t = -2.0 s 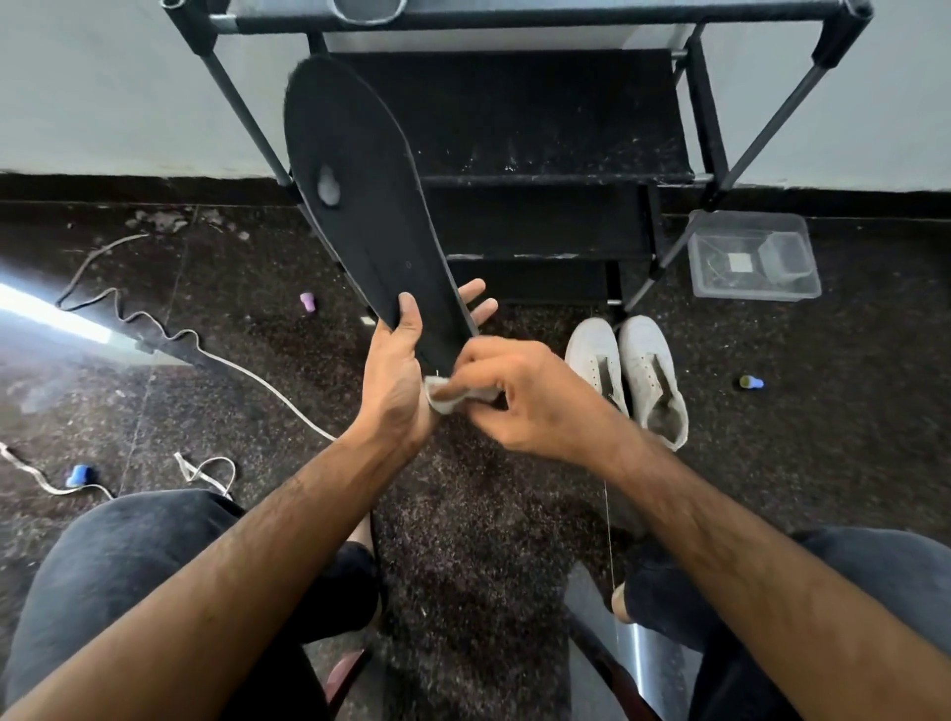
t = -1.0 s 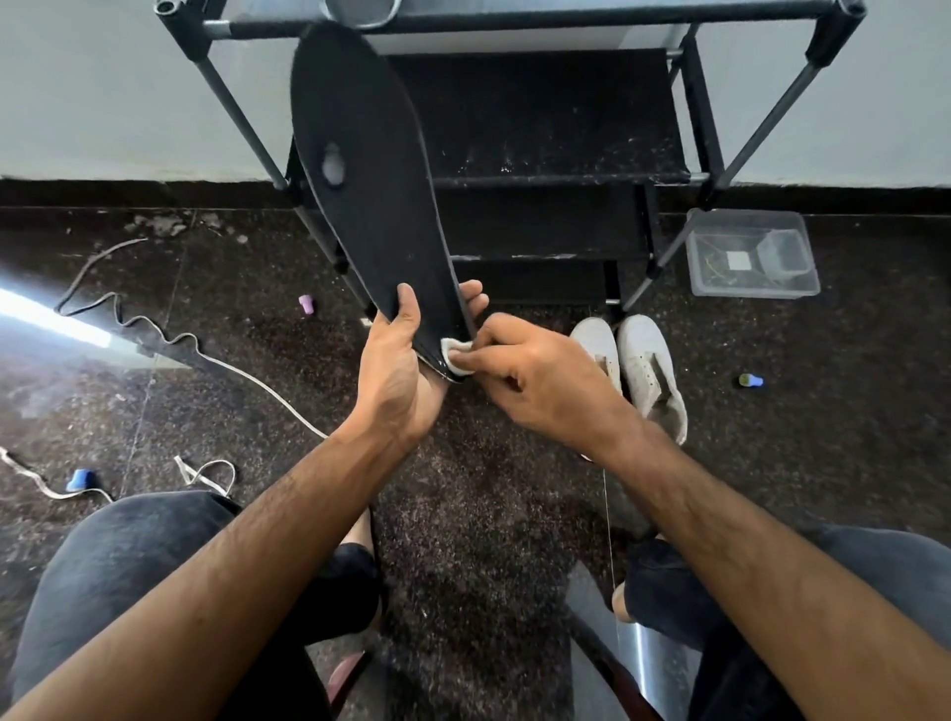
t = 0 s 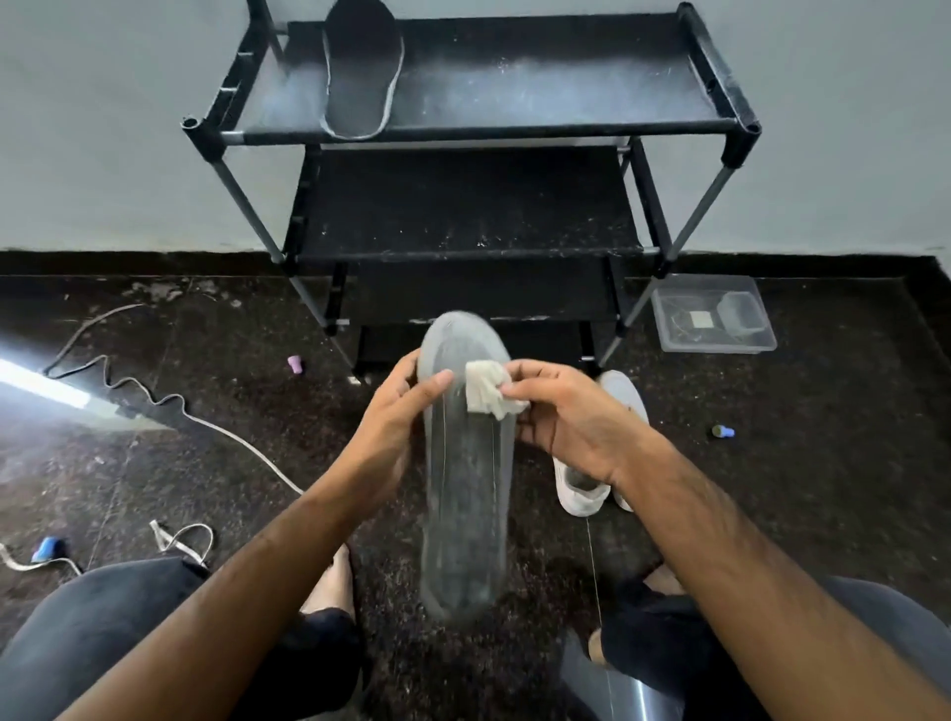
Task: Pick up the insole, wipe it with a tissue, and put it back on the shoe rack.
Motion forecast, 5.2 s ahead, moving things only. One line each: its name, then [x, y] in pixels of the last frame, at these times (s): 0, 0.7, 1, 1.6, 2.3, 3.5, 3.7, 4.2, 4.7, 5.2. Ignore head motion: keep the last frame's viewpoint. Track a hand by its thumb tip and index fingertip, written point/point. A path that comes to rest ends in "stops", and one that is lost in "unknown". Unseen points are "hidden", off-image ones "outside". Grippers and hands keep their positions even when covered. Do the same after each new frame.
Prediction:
black insole with gray underside: [467, 464] [457, 455] [458, 470] [467, 495] [466, 489] [466, 470] [467, 466] [471, 476] [474, 453] [463, 449]
crumpled white tissue: [490, 388] [465, 383] [459, 387] [514, 343] [496, 347] [474, 381] [482, 375] [456, 390] [527, 364] [514, 368]
left hand: [453, 377]/[450, 354] [458, 418]/[465, 370] [473, 432]/[482, 381] [498, 454]/[506, 374] [498, 452]/[500, 354] [486, 430]/[485, 380] [481, 429]/[483, 383] [481, 447]/[493, 393] [475, 457]/[482, 385] [465, 441]/[467, 380]
right hand: [496, 393]/[486, 385] [476, 394]/[466, 377] [465, 396]/[458, 384] [514, 348]/[513, 347] [500, 352]/[491, 344] [480, 394]/[475, 386] [483, 383]/[481, 381] [461, 402]/[456, 390] [523, 364]/[527, 371] [514, 377]/[516, 380]

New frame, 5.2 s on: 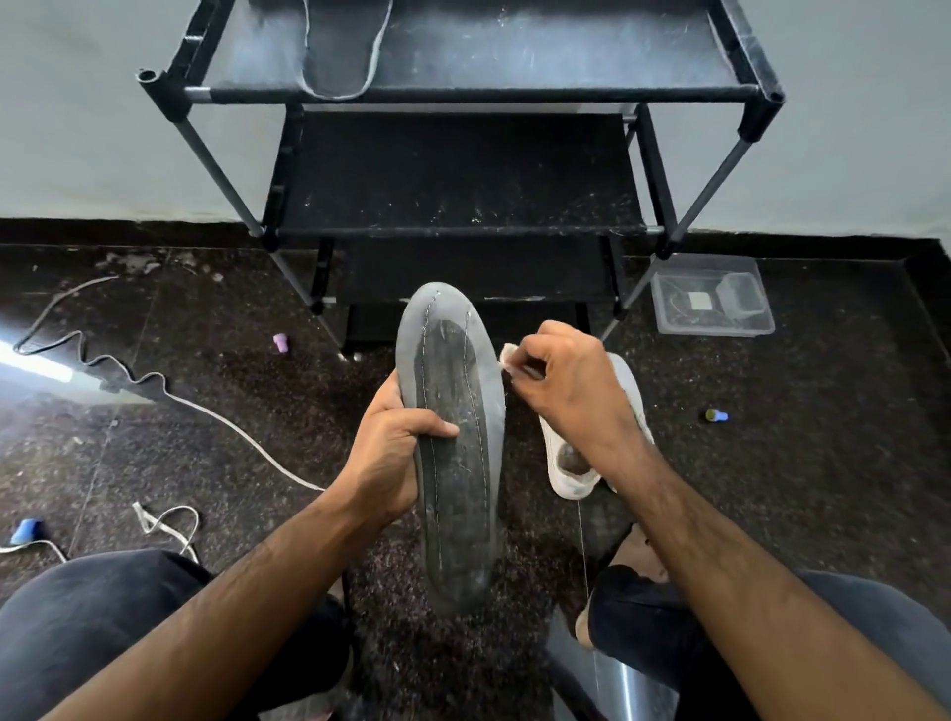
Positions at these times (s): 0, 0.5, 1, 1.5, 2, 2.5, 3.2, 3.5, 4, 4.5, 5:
black insole with gray underside: [455, 443] [448, 453] [453, 471] [457, 471] [462, 483] [437, 462] [433, 399] [451, 405] [452, 395] [444, 394] [438, 398]
crumpled white tissue: [510, 357] [454, 394] [434, 405] [436, 392] [439, 381] [419, 456] [412, 454] [464, 358] [471, 353] [458, 372] [454, 434]
left hand: [457, 435]/[459, 369] [419, 364]/[463, 363] [410, 362]/[474, 378] [406, 365]/[472, 376] [405, 364]/[476, 378] [417, 378]/[443, 387] [392, 353]/[475, 382] [409, 361]/[484, 372] [428, 360]/[484, 371] [422, 359]/[467, 358] [426, 362]/[445, 344]
right hand: [509, 366]/[511, 370] [479, 399]/[452, 397] [450, 417]/[430, 411] [452, 403]/[434, 394] [448, 393]/[436, 381] [442, 459]/[420, 444] [421, 460]/[402, 447] [472, 369]/[460, 348] [479, 362]/[469, 349] [478, 381]/[463, 368] [466, 431]/[447, 421]

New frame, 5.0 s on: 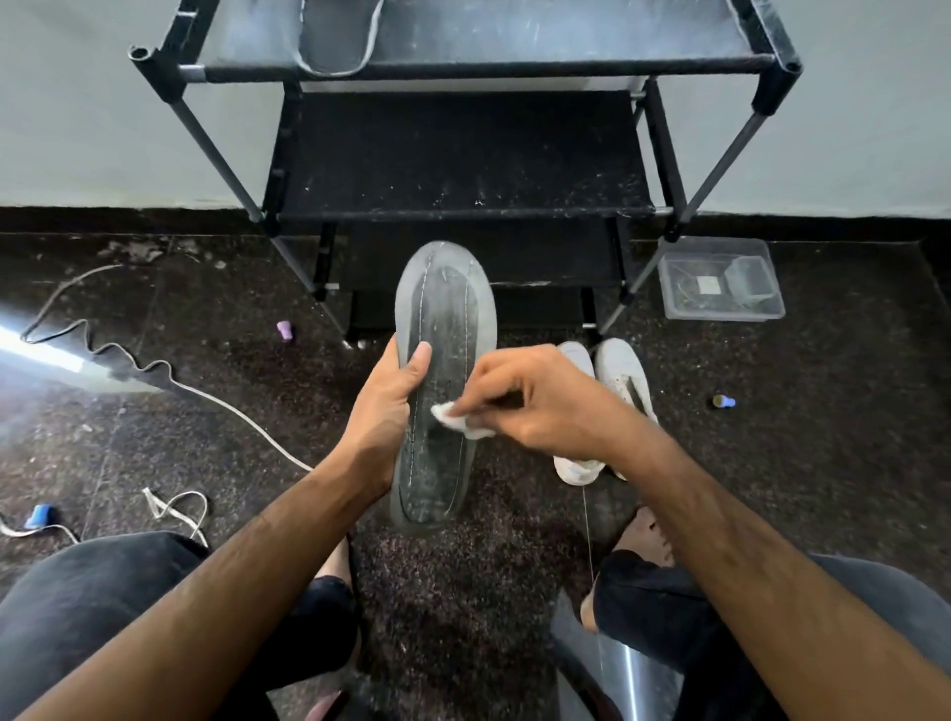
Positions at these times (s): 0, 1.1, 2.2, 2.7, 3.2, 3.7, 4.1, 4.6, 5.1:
black insole with gray underside: [441, 384] [437, 375] [455, 367] [446, 342] [426, 350] [429, 319] [428, 289] [424, 296] [426, 306]
crumpled white tissue: [458, 419] [483, 413] [474, 332] [422, 416] [411, 440] [409, 427] [436, 377] [435, 381] [414, 379]
left hand: [429, 348]/[448, 329] [422, 339]/[445, 322] [450, 342]/[484, 336] [390, 325]/[477, 340] [388, 321]/[466, 345] [410, 335]/[458, 339] [410, 335]/[452, 323] [411, 334]/[447, 326] [408, 323]/[476, 344]
right hand: [471, 417]/[451, 406] [494, 415]/[477, 411] [482, 343]/[475, 325] [443, 411]/[415, 400] [428, 437]/[402, 426] [429, 430]/[408, 422] [456, 389]/[441, 373] [452, 397]/[440, 384] [435, 392]/[417, 373]

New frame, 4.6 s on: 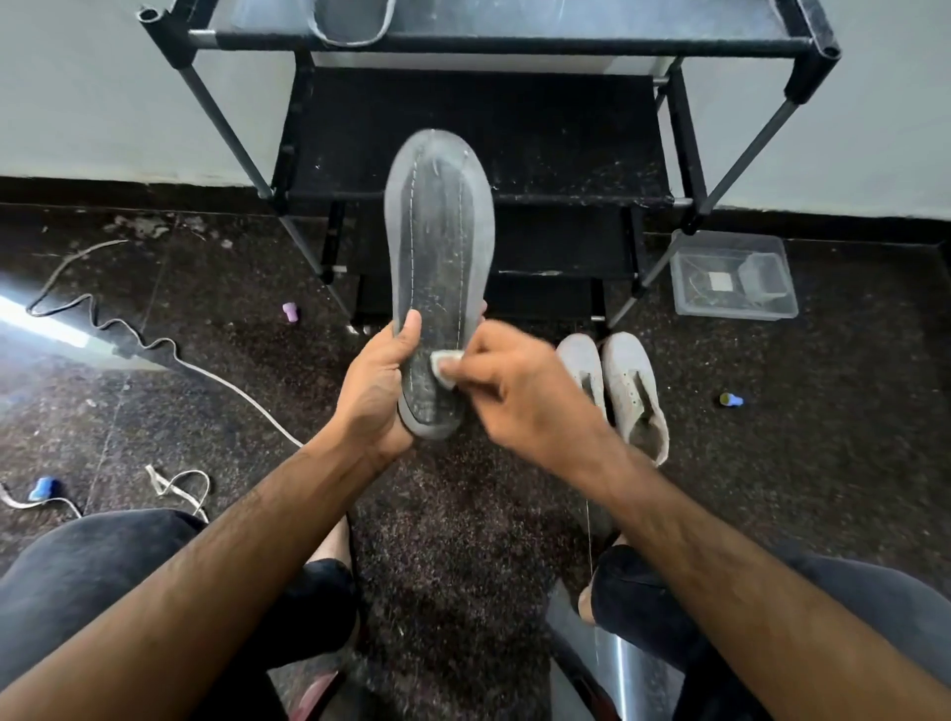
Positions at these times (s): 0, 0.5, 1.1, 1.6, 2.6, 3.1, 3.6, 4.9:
black insole with gray underside: [437, 279] [442, 290] [446, 281] [293, 48] [294, 3] outside stops
black insole with gray underside: [352, 15] [352, 15] [352, 15] [352, 15] [352, 15] [352, 15] outside [451, 521]
crumpled white tissue: [444, 367] [423, 365] [488, 305] [442, 61] outside outside outside [562, 450]
left hand: [421, 319]/[458, 312] [419, 307]/[487, 332] [417, 326]/[415, 271] [196, 60]/outside [247, 13]/outside outside outside [467, 451]/[503, 413]
right hand: [461, 384]/[449, 371] [445, 379]/[427, 359] [494, 306]/[473, 277] [457, 59]/[428, 27] outside outside outside [585, 447]/[570, 438]

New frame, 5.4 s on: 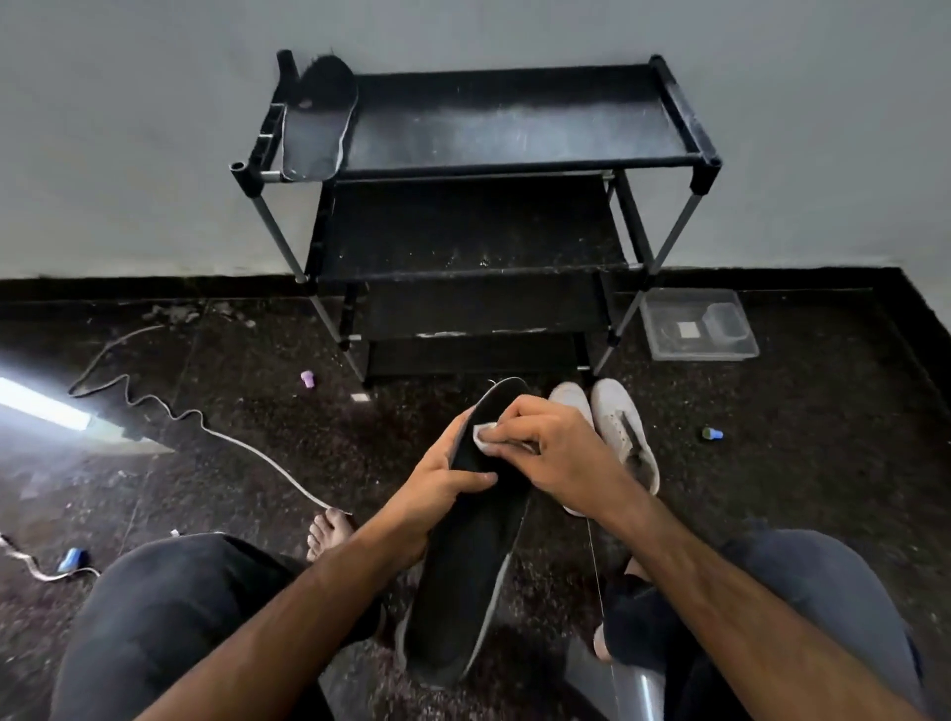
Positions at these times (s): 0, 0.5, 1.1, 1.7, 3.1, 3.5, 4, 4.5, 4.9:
black insole with gray underside: [470, 535] [479, 549] [482, 550] [478, 528] [479, 504] [477, 495] [476, 489] [480, 499] [475, 479]
crumpled white tissue: [486, 437] [538, 384] [539, 375] [543, 374] [490, 435] [483, 443] [503, 399] [451, 480] [442, 482]
left hand: [495, 485]/[495, 416] [502, 510]/[515, 436] [507, 508]/[524, 439] [500, 484]/[507, 416] [480, 456]/[489, 421] [473, 446]/[480, 414] [468, 432]/[481, 411] [427, 400]/[482, 407] [443, 409]/[478, 428]
right hand: [486, 444]/[481, 434] [540, 389]/[541, 388] [545, 386]/[543, 376] [547, 383]/[548, 375] [496, 446]/[493, 438] [487, 443]/[486, 439] [508, 401]/[502, 387] [456, 479]/[439, 468] [442, 489]/[428, 484]

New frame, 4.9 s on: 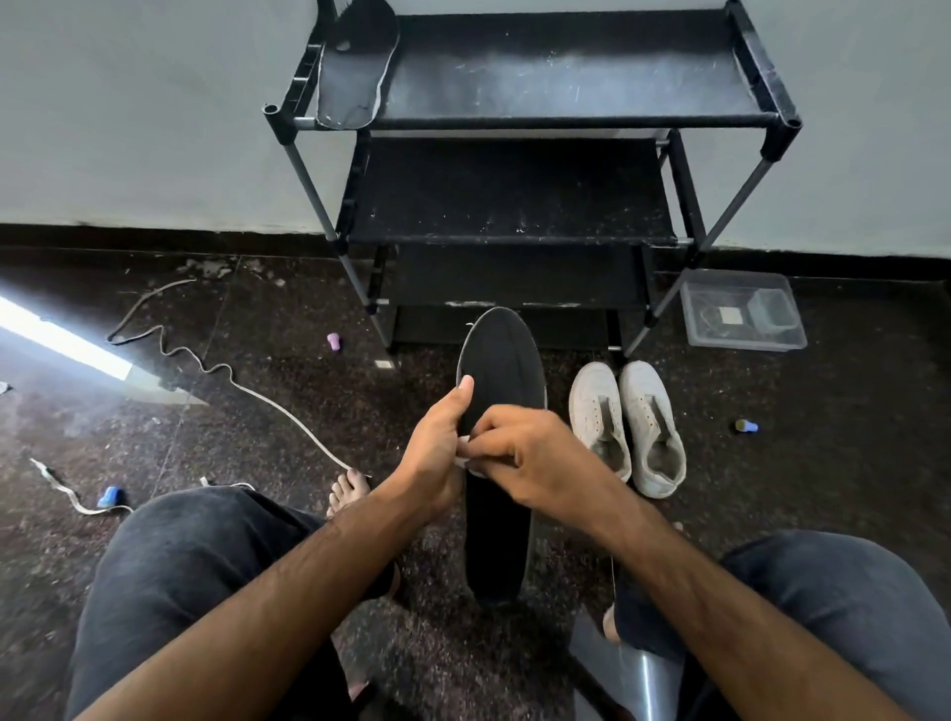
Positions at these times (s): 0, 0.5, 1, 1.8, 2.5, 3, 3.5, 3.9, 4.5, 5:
black insole with gray underside: [499, 453] [500, 438] [505, 435] [494, 407] [500, 419] [498, 409] [496, 402] [488, 399] [517, 372] [503, 374]
crumpled white tissue: [467, 453] [495, 407] [512, 388] [478, 475] [497, 412] [549, 384] [535, 382] [520, 386] [510, 387] [487, 417]
left hand: [471, 378]/[506, 401] [464, 377]/[496, 370] [487, 389]/[505, 372] [475, 374]/[486, 352] [485, 403]/[493, 358] [476, 391]/[477, 347] [470, 380]/[469, 337] [466, 379]/[459, 338] [483, 372]/[536, 396] [478, 368]/[534, 394]
right hand: [466, 461]/[452, 455] [508, 423]/[496, 418] [519, 400]/[511, 392] [483, 472]/[472, 465] [501, 423]/[497, 418] [546, 388]/[546, 390] [535, 397]/[533, 390] [526, 401]/[524, 392] [509, 400]/[503, 387] [493, 424]/[482, 419]

